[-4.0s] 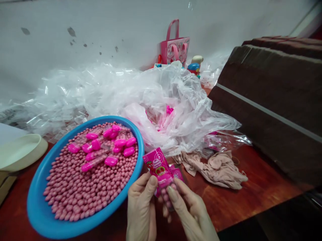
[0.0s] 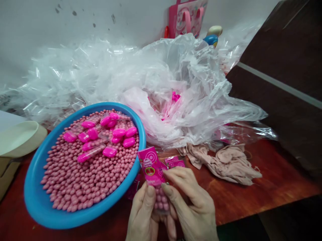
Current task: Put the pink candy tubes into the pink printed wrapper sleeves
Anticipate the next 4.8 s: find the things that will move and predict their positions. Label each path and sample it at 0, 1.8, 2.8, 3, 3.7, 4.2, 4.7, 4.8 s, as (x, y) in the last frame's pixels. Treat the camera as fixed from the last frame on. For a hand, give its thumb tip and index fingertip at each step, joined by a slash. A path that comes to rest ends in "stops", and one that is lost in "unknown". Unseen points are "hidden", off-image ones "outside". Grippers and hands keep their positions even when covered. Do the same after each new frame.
clear candy tube with pink cap: (160, 197) (161, 181) (168, 188) (167, 193) (184, 190) (177, 186) (178, 192) (175, 187)
pink printed wrapper sleeve: (152, 167) (155, 159) (182, 161) (182, 167) (181, 168) (164, 165) (161, 170) (160, 166)
left hand: (154, 184)/(161, 182) (166, 178)/(169, 173) (171, 189)/(176, 192) (171, 191)/(178, 184) (168, 172)/(172, 171) (168, 165)/(172, 163) (166, 176)/(177, 167) (163, 174)/(173, 164)

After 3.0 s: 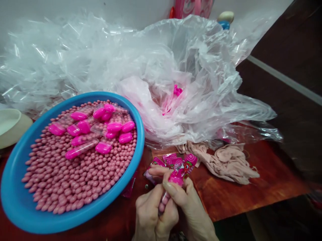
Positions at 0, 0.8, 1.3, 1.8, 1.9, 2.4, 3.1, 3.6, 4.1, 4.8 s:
clear candy tube with pink cap: (167, 197) (184, 192) (176, 186) (177, 195) (175, 190) (175, 195) (196, 210) (199, 213) (192, 208) (188, 201)
pink printed wrapper sleeve: (183, 168) (181, 168) (163, 164) (160, 171) (159, 166) (158, 170) (167, 188) (171, 195) (167, 192) (165, 191)
left hand: (170, 193)/(178, 185) (168, 173)/(171, 170) (168, 165)/(172, 163) (166, 178)/(177, 167) (163, 176)/(174, 164) (165, 182)/(168, 174) (156, 189)/(152, 177) (183, 204)/(184, 188) (170, 186)/(172, 181) (167, 180)/(166, 176)
right hand: (162, 180)/(153, 170) (169, 189)/(169, 188) (166, 186)/(167, 196) (165, 193)/(162, 197) (166, 189)/(166, 203) (160, 196)/(155, 185) (182, 215)/(186, 228) (188, 219)/(202, 238) (185, 215)/(180, 218) (187, 208)/(173, 182)

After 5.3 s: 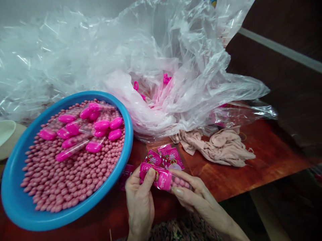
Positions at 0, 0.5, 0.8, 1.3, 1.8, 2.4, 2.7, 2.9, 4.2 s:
clear candy tube with pink cap: (176, 183) (177, 178) (174, 176) (169, 180) (169, 179) (165, 178) (166, 178) (162, 176) (163, 177)
pink printed wrapper sleeve: (155, 177) (157, 169) (156, 164) (155, 160) (160, 161) (157, 161) (153, 162) (151, 159) (150, 162)
left hand: (158, 167)/(155, 165) (151, 164)/(147, 159) (165, 173)/(166, 169) (162, 165)/(161, 166) (164, 160)/(172, 162) (161, 158)/(169, 163) (158, 158)/(162, 172) (156, 156)/(161, 163) (154, 161)/(158, 169)
right hand: (172, 185)/(161, 171) (173, 181)/(166, 166) (172, 176)/(167, 168) (161, 184)/(160, 190) (160, 176)/(154, 169) (159, 179)/(155, 171) (158, 178)/(155, 170) (157, 177)/(153, 169) (154, 178)/(152, 180)

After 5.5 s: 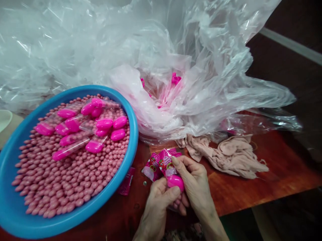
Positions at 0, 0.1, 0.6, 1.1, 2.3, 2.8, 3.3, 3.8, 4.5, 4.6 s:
clear candy tube with pink cap: (175, 189) (172, 186) (172, 191) (169, 174) hidden (170, 177) stops
pink printed wrapper sleeve: (169, 165) (168, 160) (189, 152) (185, 172) (167, 187) (168, 197) (179, 208) (162, 197) (166, 214) (168, 216)
left hand: (181, 184)/(185, 193) (178, 180)/(183, 188) (174, 183)/(180, 193) (170, 171)/(173, 161) (155, 182)/(157, 179) (166, 197)/(163, 183) (173, 198)/(179, 193) (168, 193)/(164, 184) (175, 205)/(175, 195) (179, 213)/(177, 197)
right hand: (172, 157)/(173, 169) (172, 155)/(172, 166) (195, 153)/(192, 153) (196, 173)/(195, 164) (183, 186)/(184, 195) (180, 191)/(181, 193) (202, 191)/(201, 196) (172, 201)/(177, 207) (178, 209)/(178, 219) (175, 217)/(176, 221)

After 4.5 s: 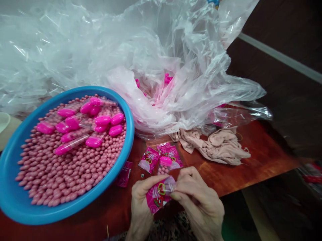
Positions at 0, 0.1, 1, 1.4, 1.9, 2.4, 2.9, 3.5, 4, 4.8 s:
clear candy tube with pink cap: (164, 166) (164, 166) (170, 172) (171, 185) (178, 195) (178, 189) (181, 194) (180, 184) (175, 180) (181, 189)
pink printed wrapper sleeve: (160, 195) (162, 197) (145, 186) (149, 192) (154, 196) (156, 194) (155, 197) (158, 182) (152, 166) (164, 178)
left hand: (169, 189)/(168, 179) (172, 196)/(171, 182) (148, 180)/(145, 170) (156, 188)/(156, 175) (160, 192)/(160, 183) (160, 188)/(160, 180) (164, 191)/(165, 184) (143, 170)/(158, 167) (152, 165)/(151, 169) (158, 169)/(160, 177)
right hand: (170, 189)/(170, 196) (168, 196)/(167, 197) (165, 175)/(166, 156) (168, 195)/(162, 169) (177, 202)/(166, 179) (174, 198)/(172, 186) (182, 197)/(172, 187) (179, 185)/(171, 174) (174, 182)/(169, 168) (185, 191)/(174, 193)

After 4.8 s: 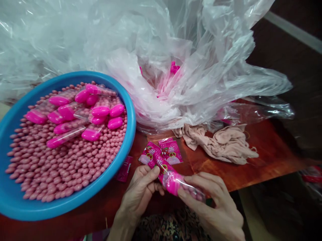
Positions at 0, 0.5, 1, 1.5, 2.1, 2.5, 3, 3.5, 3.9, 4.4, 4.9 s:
clear candy tube with pink cap: (185, 188) (182, 183) (178, 179) (177, 174) (178, 175) (177, 172) (171, 177) (171, 182) (173, 180) (172, 179) (177, 189)
pink printed wrapper sleeve: (167, 175) (164, 165) (160, 162) (159, 158) (163, 156) (164, 155) (168, 158) (164, 164) (167, 164) (165, 158) (166, 167)
left hand: (161, 166)/(162, 174) (168, 172)/(169, 172) (168, 170)/(170, 171) (169, 168)/(169, 164) (170, 168)/(169, 165) (171, 167)/(172, 167) (168, 165)/(172, 166) (162, 174)/(168, 169) (165, 174)/(172, 166) (171, 164)/(179, 166) (171, 176)/(184, 176)
right hand: (188, 189)/(177, 192) (182, 185)/(171, 185) (179, 188)/(168, 182) (176, 178)/(180, 165) (172, 179)/(180, 169) (172, 175)/(177, 168) (164, 182)/(162, 171) (165, 187)/(167, 173) (169, 183)/(168, 170) (164, 184)/(160, 181) (170, 192)/(165, 181)

